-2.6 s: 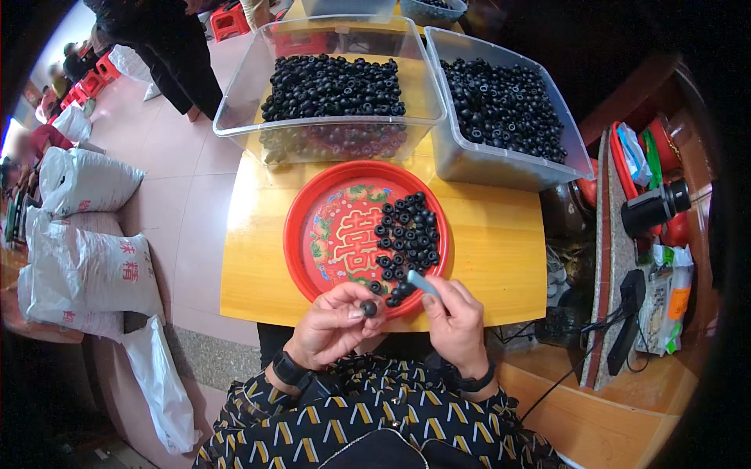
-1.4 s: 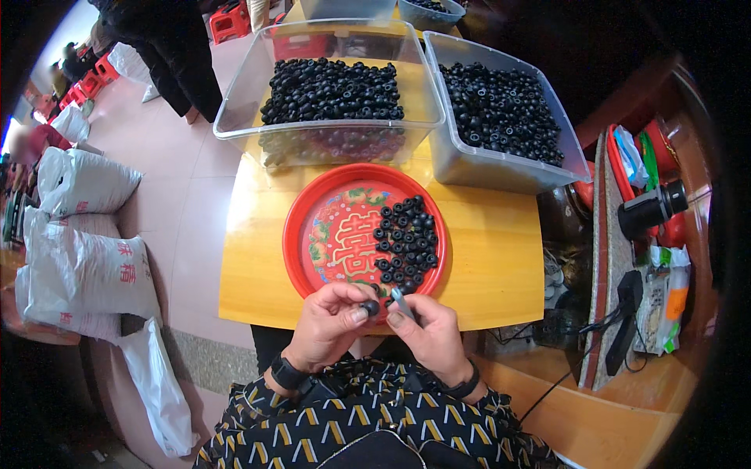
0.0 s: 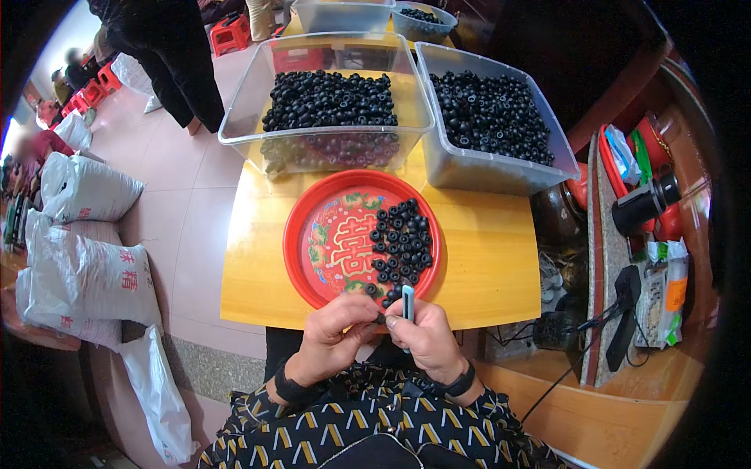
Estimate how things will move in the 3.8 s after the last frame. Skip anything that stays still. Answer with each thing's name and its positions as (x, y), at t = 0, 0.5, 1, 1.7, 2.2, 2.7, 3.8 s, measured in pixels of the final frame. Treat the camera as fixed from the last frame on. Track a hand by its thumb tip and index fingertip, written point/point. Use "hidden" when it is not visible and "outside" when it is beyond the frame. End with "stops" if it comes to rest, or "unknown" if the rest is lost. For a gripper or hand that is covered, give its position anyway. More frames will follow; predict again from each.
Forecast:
light blue utility knife: (407, 307) (416, 300) (390, 301) (391, 311) (387, 311) (404, 294) (396, 295)
small black plastic wheel: (380, 318) (358, 300) (367, 309) (361, 299) (361, 300) (364, 305) (374, 309)
left hand: (372, 326)/(373, 315) (347, 302)/(354, 287) (351, 304)/(360, 293) (346, 299)/(356, 287) (346, 300)/(357, 288) (349, 304)/(361, 293) (366, 311)/(380, 298)
right hand: (389, 318)/(384, 321) (398, 316)/(400, 313) (369, 317)/(373, 301) (398, 319)/(398, 297) (397, 319)/(395, 298) (406, 301)/(406, 286) (386, 309)/(378, 302)

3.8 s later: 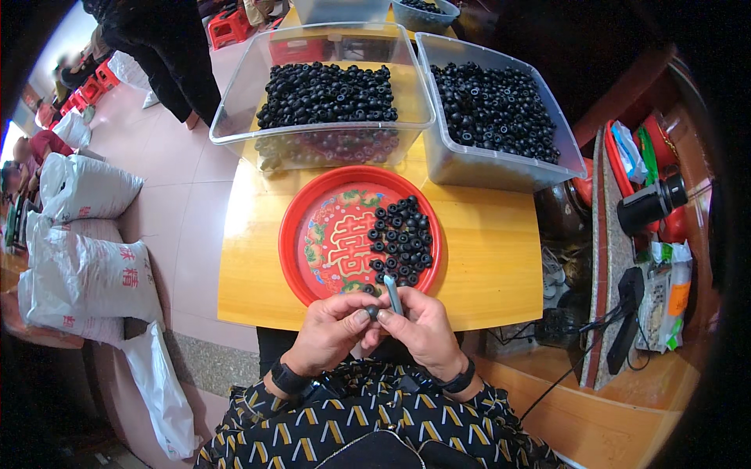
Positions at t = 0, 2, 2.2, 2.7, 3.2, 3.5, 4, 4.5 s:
light blue utility knife: (394, 298) (406, 297) (409, 297) (476, 274) (475, 275) (477, 276) (476, 280) (467, 280)
left hand: (364, 314)/(378, 300) (377, 316)/(384, 308) (375, 315)/(381, 306) (363, 134)/(366, 138) (389, 111)/(386, 115) (376, 98)/(377, 101) (398, 90)/(390, 107) (408, 83)/(386, 106)
right hand: (384, 312)/(377, 304) (399, 314)/(385, 301) (402, 314)/(389, 301) (481, 283)/(487, 275) (481, 287)/(484, 279) (483, 286)/(486, 277) (481, 287)/(484, 281) (475, 290)/(477, 284)

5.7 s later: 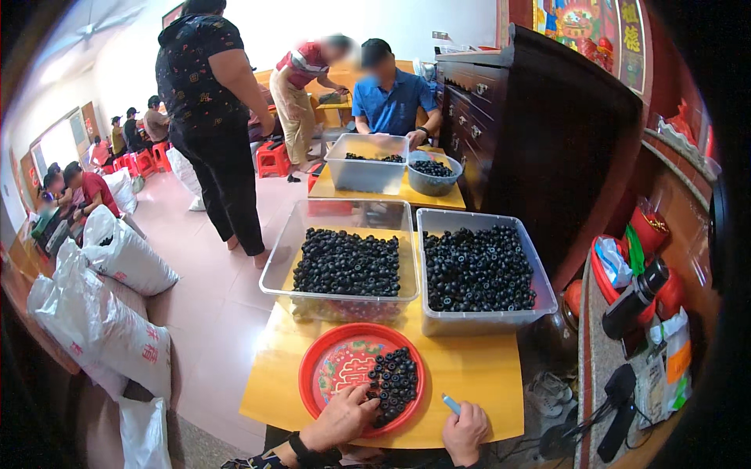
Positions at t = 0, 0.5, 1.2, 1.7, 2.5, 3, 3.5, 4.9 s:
light blue utility knife: (453, 406) (455, 409) (431, 373) (393, 416) (395, 431) (380, 432) stops
small black plastic wheel: hidden hidden (344, 407) (342, 410) (358, 419) (358, 419) (364, 433) (363, 429)
left hand: (374, 414)/(376, 403) (375, 418)/(372, 407) (345, 413)/(345, 397) (336, 413)/(339, 401) (354, 423)/(356, 412) (351, 421)/(357, 411) (364, 437)/(369, 426) (355, 429)/(365, 423)
right hand: (458, 414)/(460, 408) (460, 416)/(465, 410) (425, 383)/(424, 377) (388, 422)/(388, 414) (395, 436)/(399, 426) (384, 441)/(390, 428) (369, 435)/(375, 430) (369, 434)/(371, 431)

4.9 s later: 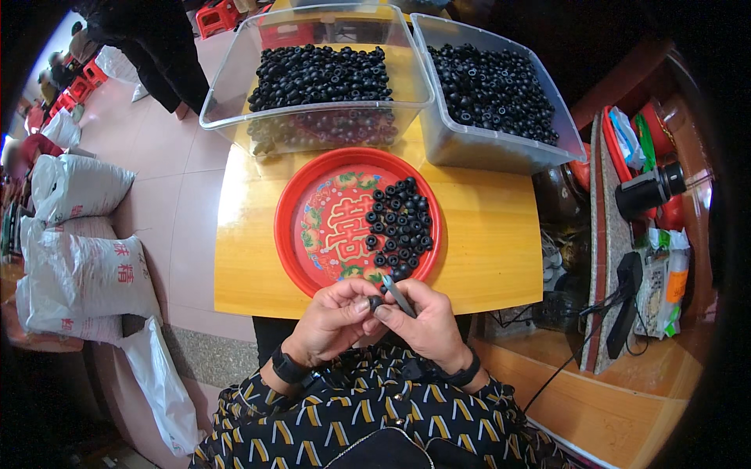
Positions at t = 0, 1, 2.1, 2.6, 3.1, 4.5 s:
small black plastic wheel: (374, 303) (366, 294) (368, 298) (380, 310) (388, 312) (378, 303)
left hand: (363, 304)/(375, 293) (352, 293)/(362, 282) (353, 298)/(365, 287) (371, 313)/(379, 301) (378, 313)/(387, 302) (363, 304)/(373, 290)
right hand: (383, 308)/(384, 302) (402, 314)/(401, 290) (405, 319)/(405, 294) (404, 300)/(408, 279) (394, 313)/(386, 298) (413, 323)/(413, 296)

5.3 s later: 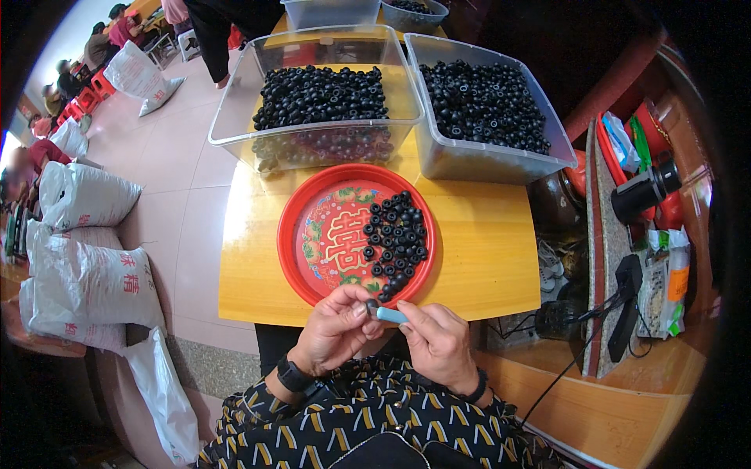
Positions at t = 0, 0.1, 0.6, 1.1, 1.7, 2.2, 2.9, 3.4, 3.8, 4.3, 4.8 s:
light blue utility knife: (393, 315) (393, 316) (402, 305) (443, 285) (453, 279) (452, 283) (406, 292) (399, 297) (385, 306) (384, 307) (410, 285)
small black plastic wheel: (368, 253) (368, 253) (368, 253) (368, 253) hidden hidden (373, 299) (347, 288) (346, 287) (344, 292) (354, 300)
left hand: (359, 309)/(367, 295) (360, 309)/(366, 294) (376, 318)/(381, 306) (365, 229)/(370, 223) (376, 277)/(376, 250) (364, 260)/(360, 252) (366, 302)/(375, 293) (348, 294)/(355, 281) (346, 293)/(355, 282) (346, 297)/(355, 286) (351, 303)/(362, 294)
right hand: (405, 328)/(403, 303) (407, 323)/(406, 299) (385, 314)/(381, 298) (432, 291)/(433, 278) (460, 284)/(466, 273) (459, 289)/(465, 278) (388, 301)/(385, 289) (402, 311)/(403, 288) (394, 320)/(394, 294) (394, 319)/(394, 293) (410, 294)/(413, 275)

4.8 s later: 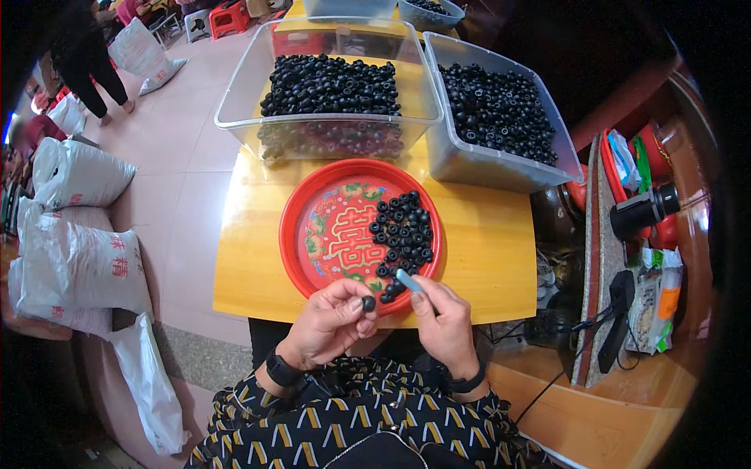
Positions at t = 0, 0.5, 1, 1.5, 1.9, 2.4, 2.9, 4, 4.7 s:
light blue utility knife: (414, 287) (399, 298) (475, 276) (475, 277) (475, 279) (421, 292) (388, 312) (402, 304) (479, 274)
small black plastic wheel: (368, 304) (382, 313) hidden hidden hidden hidden hidden hidden hidden
small black plastic wheel: (383, 271) (383, 271) (383, 271) (378, 277) (374, 281) (368, 288) (364, 297) (372, 312) (307, 74)
left hand: (356, 303)/(366, 294) (372, 312)/(380, 304) (321, 94)/(341, 95) (379, 279)/(386, 262) (376, 280)/(380, 271) (364, 290)/(365, 278) (353, 297)/(358, 286) (362, 310)/(373, 304) (301, 98)/(316, 96)
right hand: (414, 296)/(417, 277) (388, 312)/(380, 297) (470, 282)/(461, 283) (467, 281)/(457, 282) (466, 281)/(455, 284) (428, 303)/(424, 286) (399, 327)/(398, 300) (388, 313)/(390, 290) (470, 284)/(466, 284)

